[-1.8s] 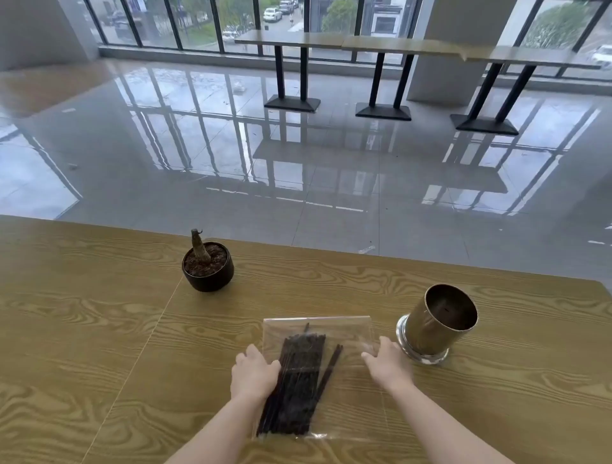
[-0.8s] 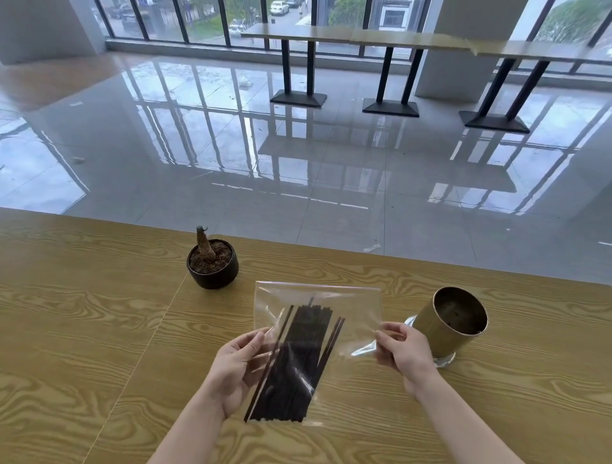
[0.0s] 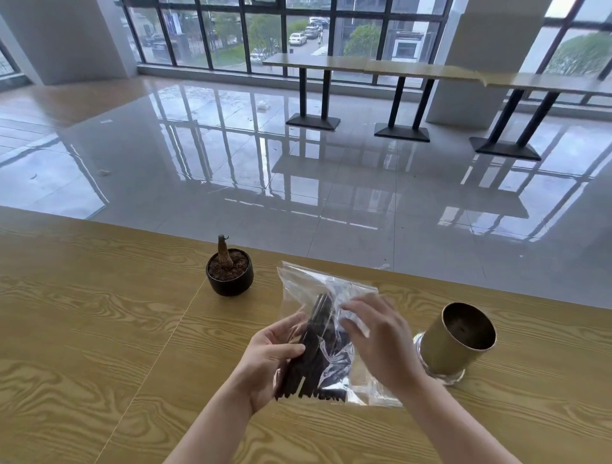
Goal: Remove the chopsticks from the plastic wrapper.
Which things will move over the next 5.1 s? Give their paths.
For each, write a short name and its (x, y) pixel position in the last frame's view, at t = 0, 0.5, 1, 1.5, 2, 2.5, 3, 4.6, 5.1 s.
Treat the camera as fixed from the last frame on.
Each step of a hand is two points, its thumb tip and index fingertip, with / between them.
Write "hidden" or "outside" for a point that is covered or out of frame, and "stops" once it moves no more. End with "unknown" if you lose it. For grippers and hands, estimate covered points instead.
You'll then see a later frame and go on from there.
clear plastic wrapper: (327, 335) (329, 322) (329, 321) (328, 318) (320, 309) (325, 306) (328, 289) (335, 224) (357, 187)
bundle of black chopsticks: (316, 350) (311, 353) (315, 337) (311, 332) (303, 325) (311, 324) (351, 317) (364, 279) (383, 268)
left hand: (306, 352)/(309, 316) (307, 344)/(319, 314) (297, 333)/(304, 297) (291, 330)/(300, 294) (288, 323)/(295, 286) (290, 328)/(293, 290) (349, 331)/(344, 307) (342, 311)/(336, 289) (352, 313)/(340, 263)
right hand: (341, 323)/(342, 308) (301, 312)/(304, 304) (361, 271)/(358, 269) (337, 283)/(347, 273) (313, 293)/(330, 275) (326, 249)/(325, 251) (291, 210)/(293, 200) (298, 81)/(301, 85) unknown

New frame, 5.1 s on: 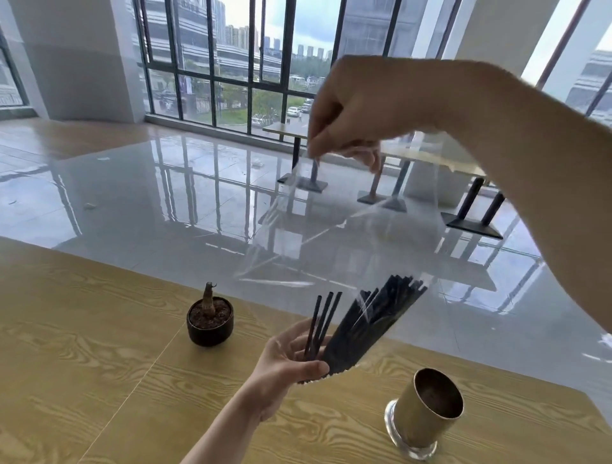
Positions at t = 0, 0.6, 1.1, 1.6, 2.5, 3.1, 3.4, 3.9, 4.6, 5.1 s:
clear plastic wrapper: (342, 254) (288, 262) (290, 272) (286, 269) (332, 302) (333, 299) (336, 304) (339, 298) (336, 294) (334, 289)
bundle of black chopsticks: (361, 327) (334, 325) (306, 318) (294, 324) (292, 358) (284, 356) (289, 355) (288, 345) stops
left hand: (331, 369)/(323, 320) (311, 351)/(309, 328) (309, 333)/(315, 316) (309, 319)/(304, 306) (313, 366)/(304, 352) (302, 355)/(293, 344) (305, 356)/(297, 347) (304, 361)/(297, 345) (305, 359)/(297, 343) (299, 356)/(295, 340)

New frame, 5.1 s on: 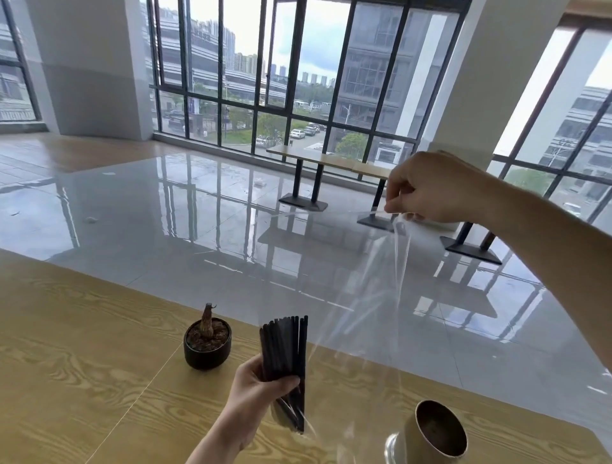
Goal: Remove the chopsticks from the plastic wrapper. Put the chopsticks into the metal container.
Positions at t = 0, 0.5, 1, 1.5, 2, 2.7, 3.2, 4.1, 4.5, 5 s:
clear plastic wrapper: (337, 318) (339, 324) (332, 323) (326, 329) (331, 329) (330, 303) (383, 314) (569, 433) outside outside
bundle of black chopsticks: (285, 371) (282, 372) (284, 371) (280, 376) (285, 388) (322, 379) (392, 385) outside outside outside
left hand: (299, 386)/(294, 368) (295, 390)/(288, 367) (299, 386)/(294, 365) (296, 389)/(290, 372) (306, 394)/(295, 382) (339, 385)/(331, 371) (405, 385)/(397, 373) (537, 463)/outside outside outside
right hand: (382, 210)/(389, 210) (411, 240)/(400, 225) (342, 203)/(342, 208) (343, 259)/(364, 249) (353, 269)/(356, 265) (483, 306)/(457, 272) (485, 436)/(487, 408) outside outside outside

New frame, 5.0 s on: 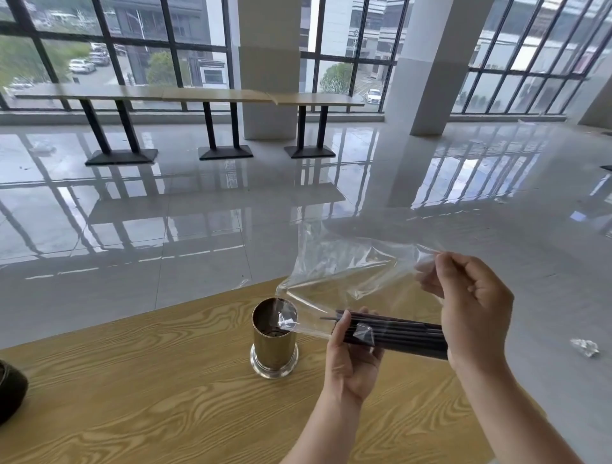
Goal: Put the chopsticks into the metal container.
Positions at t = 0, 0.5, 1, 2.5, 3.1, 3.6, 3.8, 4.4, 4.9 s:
clear plastic wrapper: (363, 282) (337, 270) (330, 266) (305, 228) (300, 242) (286, 241) (291, 235) (280, 228) (266, 228)
bundle of black chopsticks: (397, 335) (361, 319) (325, 317) (273, 317) stops
left hand: (358, 314)/(367, 315) (344, 301)/(348, 301) (340, 297)/(344, 297) (278, 296)/(321, 295) (262, 300)/(301, 297) (276, 346)/(273, 338) (273, 331)/(264, 313) (291, 326)/(288, 311) (300, 309)/(295, 306)
right hand: (447, 256)/(430, 261) (400, 229)/(390, 234) (432, 290)/(430, 271) (369, 210)/(357, 209) (381, 212)/(365, 216) (363, 198)/(350, 210) (362, 188)/(352, 201) (353, 174)/(341, 180) (335, 172)/(325, 180)

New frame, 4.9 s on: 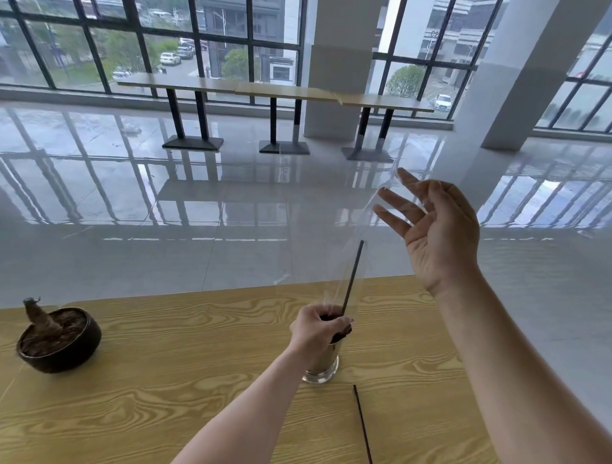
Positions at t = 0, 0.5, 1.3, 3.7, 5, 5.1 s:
clear plastic wrapper: (339, 234) (337, 228) (363, 234) hidden (168, 397) (173, 424)
single black chopstick: (352, 278) (335, 271) (351, 273) hidden (20, 379) (26, 381)
left hand: (354, 321)/(349, 316) (340, 319)/(330, 315) (334, 316)/(333, 301) unknown
right hand: (425, 186)/(414, 193) (425, 171)/(415, 178) (468, 177)/(452, 183) unknown

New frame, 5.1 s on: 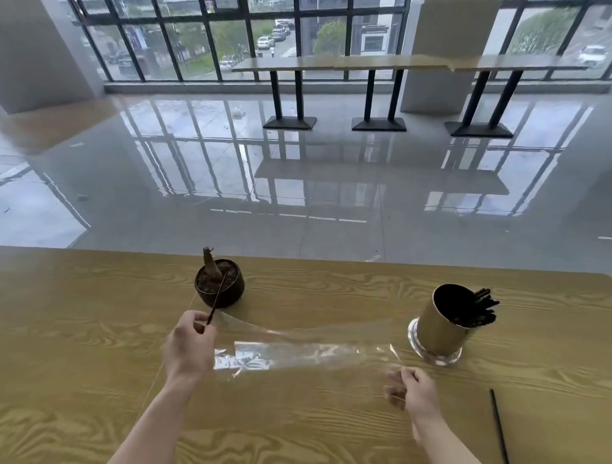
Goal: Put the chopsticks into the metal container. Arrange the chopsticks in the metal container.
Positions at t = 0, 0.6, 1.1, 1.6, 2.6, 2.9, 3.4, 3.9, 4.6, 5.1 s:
clear plastic wrapper: (304, 368) (299, 340) stops
bundle of black chopsticks: (470, 308) (470, 308) (470, 308) (470, 308) (470, 308) (470, 308) (472, 293) (464, 288) (454, 292) (452, 294)
single black chopstick: (499, 428) (495, 433) (497, 444) (448, 367) (472, 289) hidden hidden hidden hidden hidden
single black chopstick: (213, 308) (341, 353) (392, 375) (445, 369) (475, 283) hidden hidden hidden hidden hidden
left hand: (211, 325)/(209, 320) (341, 360)/(345, 348) (389, 381)/(396, 371) (443, 377)/(452, 371) (450, 323)/(447, 300) (460, 324)/(454, 296) (471, 306)/(463, 281) (460, 298)/(463, 293) (451, 289)/(447, 279) (447, 279)/(445, 277)
right hand: (403, 372)/(392, 379) (493, 422)/(499, 421) (503, 441)/(508, 448) (458, 371)/(455, 365) (473, 285)/(478, 286) (522, 301)/(516, 288) (468, 307)/(473, 293) (464, 293)/(461, 284) (468, 287)/(471, 271) (455, 270)/(447, 267)

